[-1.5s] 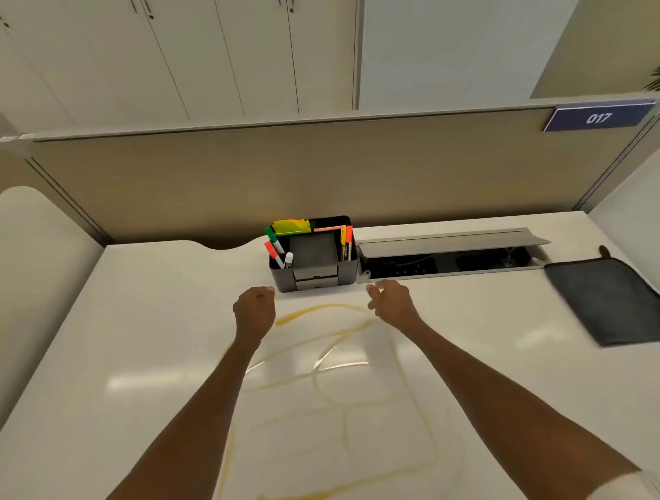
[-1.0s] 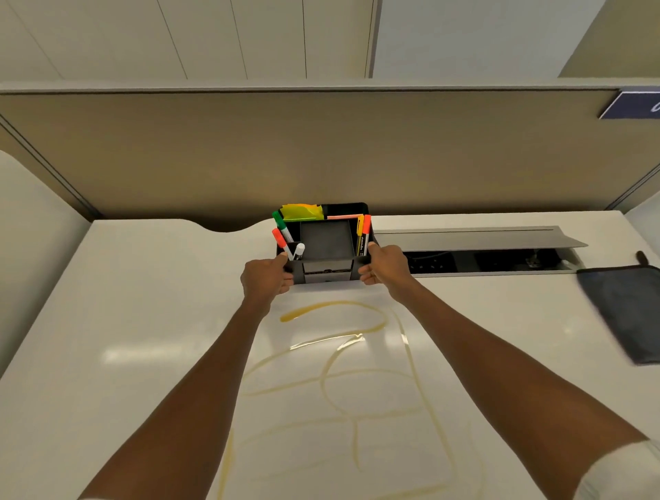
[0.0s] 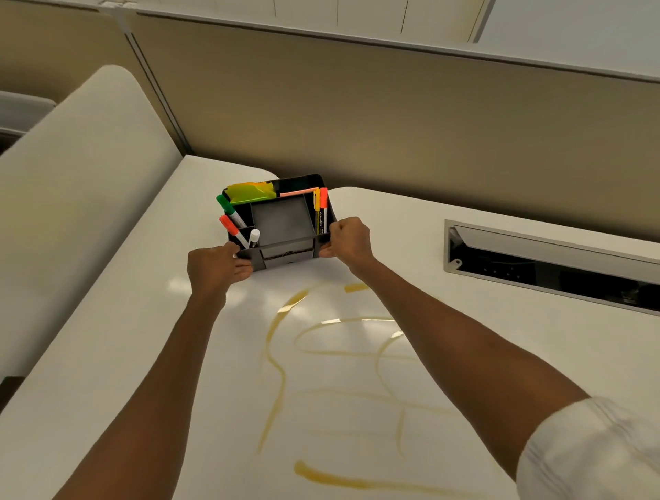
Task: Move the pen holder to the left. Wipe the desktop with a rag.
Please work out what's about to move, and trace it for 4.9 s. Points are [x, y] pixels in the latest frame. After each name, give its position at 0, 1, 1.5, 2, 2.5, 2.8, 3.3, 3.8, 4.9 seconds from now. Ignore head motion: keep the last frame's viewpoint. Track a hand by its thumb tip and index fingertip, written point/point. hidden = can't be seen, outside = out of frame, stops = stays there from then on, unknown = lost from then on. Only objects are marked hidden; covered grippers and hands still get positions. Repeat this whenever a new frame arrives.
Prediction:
black pen holder with markers: [282, 224] [220, 227] stops
gray rag with black trim: outside outside outside outside outside outside [608, 351] [475, 318] [469, 319]
left hand: [240, 250]/[243, 256] [189, 278]/[211, 294] [315, 295]/[288, 276] [448, 325]/[404, 290] [494, 331]/[454, 292] [494, 335]/[455, 297] [478, 336]/[438, 296] [370, 346]/[339, 308] [244, 326]/[229, 297]
right hand: [337, 228]/[332, 243] [296, 240]/[297, 251] [426, 291]/[417, 293] [608, 343]/[595, 332] outside outside [632, 327]/[635, 356] [479, 313]/[486, 333] [420, 321]/[454, 289]

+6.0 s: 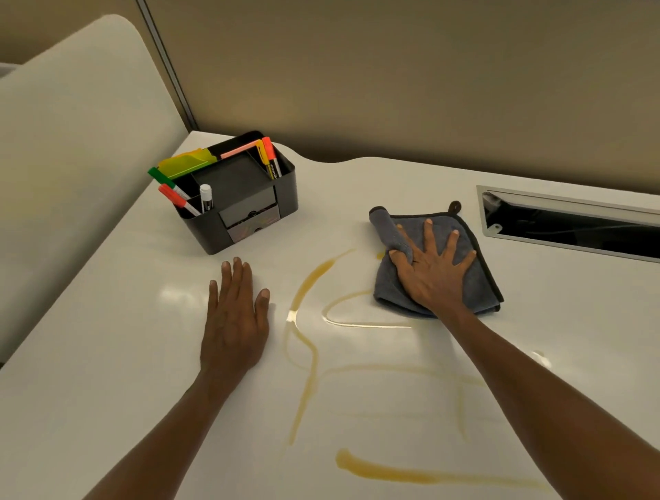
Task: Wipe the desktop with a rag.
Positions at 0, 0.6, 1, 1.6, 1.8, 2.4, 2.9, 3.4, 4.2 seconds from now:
gray rag with black trim: [435, 263] [321, 287] [308, 330] [392, 322] [441, 325] [551, 390] [428, 382] [283, 426] [484, 463]
left hand: [262, 293]/[243, 264] [249, 287]/[224, 260] [231, 346]/[195, 304] [250, 367]/[213, 317] [250, 366]/[211, 316] [245, 366]/[211, 317] [229, 356]/[199, 314] [180, 396]/[158, 354] [272, 464]/[222, 399]
right hand: [394, 250]/[404, 222] [275, 281]/[282, 248] [259, 332]/[265, 287] [344, 318]/[348, 278] [391, 315]/[395, 277] [492, 364]/[505, 326] [373, 359]/[391, 317] [220, 433]/[242, 364] [422, 450]/[424, 394]

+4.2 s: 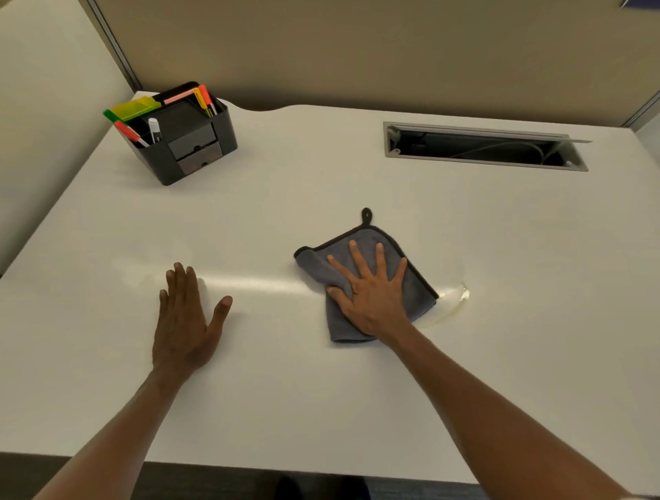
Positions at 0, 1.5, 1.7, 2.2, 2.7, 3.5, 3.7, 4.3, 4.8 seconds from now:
gray rag with black trim: [367, 283] [282, 333] [250, 324] [214, 262] [235, 211] [290, 148] [288, 139] [337, 128] [341, 152]
left hand: [225, 300]/[186, 270] [167, 269]/[140, 243] [149, 259]/[123, 234] [144, 223]/[124, 206] [168, 204]/[144, 194] [170, 202]/[150, 192] stops
right hand: [331, 287]/[333, 256] [234, 337]/[252, 296] [202, 328]/[220, 289] [167, 270]/[175, 236] [200, 211]/[208, 185] [261, 146]/[267, 127] [256, 136]/[265, 119] [305, 124]/[319, 111] [308, 149]/[323, 132]

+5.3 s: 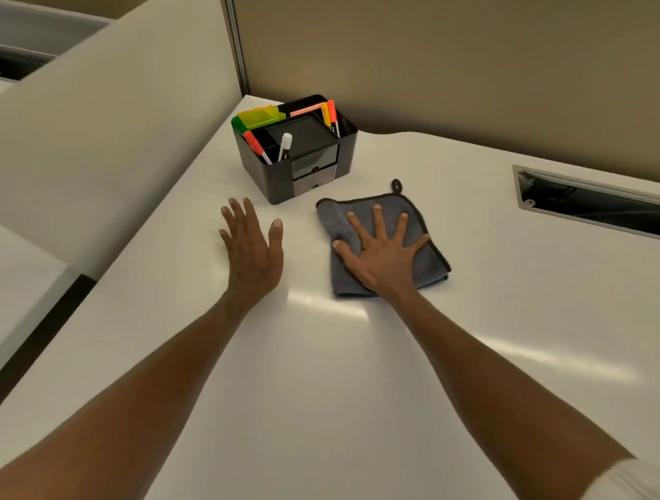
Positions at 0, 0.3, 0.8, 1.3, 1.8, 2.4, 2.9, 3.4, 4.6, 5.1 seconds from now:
gray rag with black trim: [383, 245] [313, 305] [451, 304] [503, 371] [359, 407] [525, 445] [650, 445] [604, 330] [459, 249] [409, 314]
left hand: [274, 222]/[245, 200] [261, 272]/[238, 245] [362, 329]/[336, 285] [356, 335]/[329, 294] [328, 339]/[298, 297] [490, 376]/[459, 315] [541, 346]/[517, 292] [535, 291]/[506, 246] [426, 247]/[406, 221] [389, 249]/[374, 223]
right hand: [337, 241]/[354, 212] [265, 316]/[269, 276] [425, 307]/[428, 272] [465, 368]/[491, 328] [310, 434]/[327, 375] [513, 459]/[524, 408] [644, 438]/outside [599, 313]/[612, 281] [435, 232]/[454, 208] [378, 316]/[393, 265]

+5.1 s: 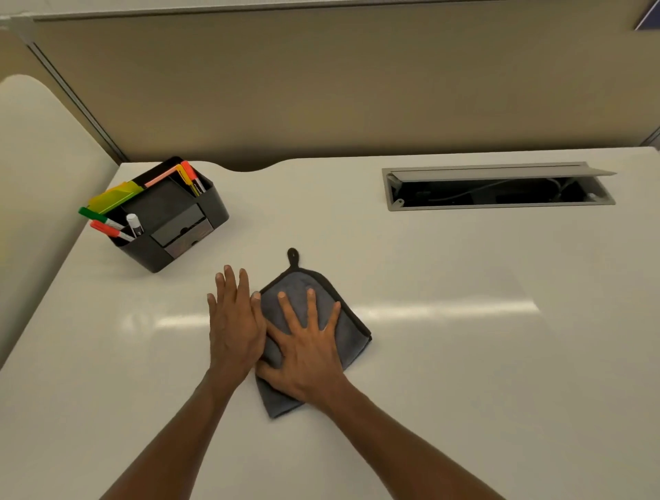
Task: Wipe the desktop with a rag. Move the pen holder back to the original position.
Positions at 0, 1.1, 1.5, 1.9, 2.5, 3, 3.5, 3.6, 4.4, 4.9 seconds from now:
black pen holder with markers: [165, 214] [165, 214] [165, 214] [165, 214] [165, 214] [162, 211] [201, 191] [222, 184] [332, 175] [344, 173]
gray rag with black trim: [306, 338] [349, 366] [338, 360] stops
left hand: [252, 294]/[238, 271] [254, 331]/[246, 300] [239, 308]/[228, 282] [169, 265]/[153, 264] [110, 242]/[115, 254] [114, 248]/[127, 263] [145, 214]/[160, 230] [170, 204]/[183, 220] [283, 175]/[287, 190] [295, 172]/[298, 186]
right hand: [254, 360]/[260, 308] [282, 375]/[321, 327] [272, 372]/[306, 323] [284, 284]/[295, 303] [224, 179]/[231, 195] [211, 191]/[218, 197] [257, 178]/[258, 187] [281, 174]/[278, 185] [383, 178]/[377, 192] [395, 177]/[391, 195]

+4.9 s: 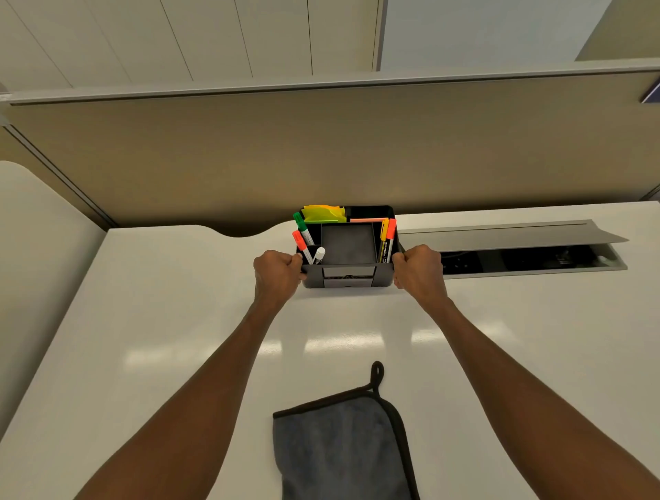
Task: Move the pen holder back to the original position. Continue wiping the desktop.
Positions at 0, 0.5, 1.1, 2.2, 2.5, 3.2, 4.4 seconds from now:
gray rag with black trim: [342, 454] [342, 454] [351, 476] [243, 302] [232, 302] outside outside
left hand: [297, 253]/[299, 264] [301, 254]/[302, 266] [217, 361]/[195, 335] [187, 372]/[144, 352] [168, 375]/[134, 357] outside outside
right hand: [403, 255]/[399, 273] [406, 251]/[405, 274] outside/[324, 445] [199, 314]/[216, 277] [179, 325]/[198, 281] outside outside/[447, 499]

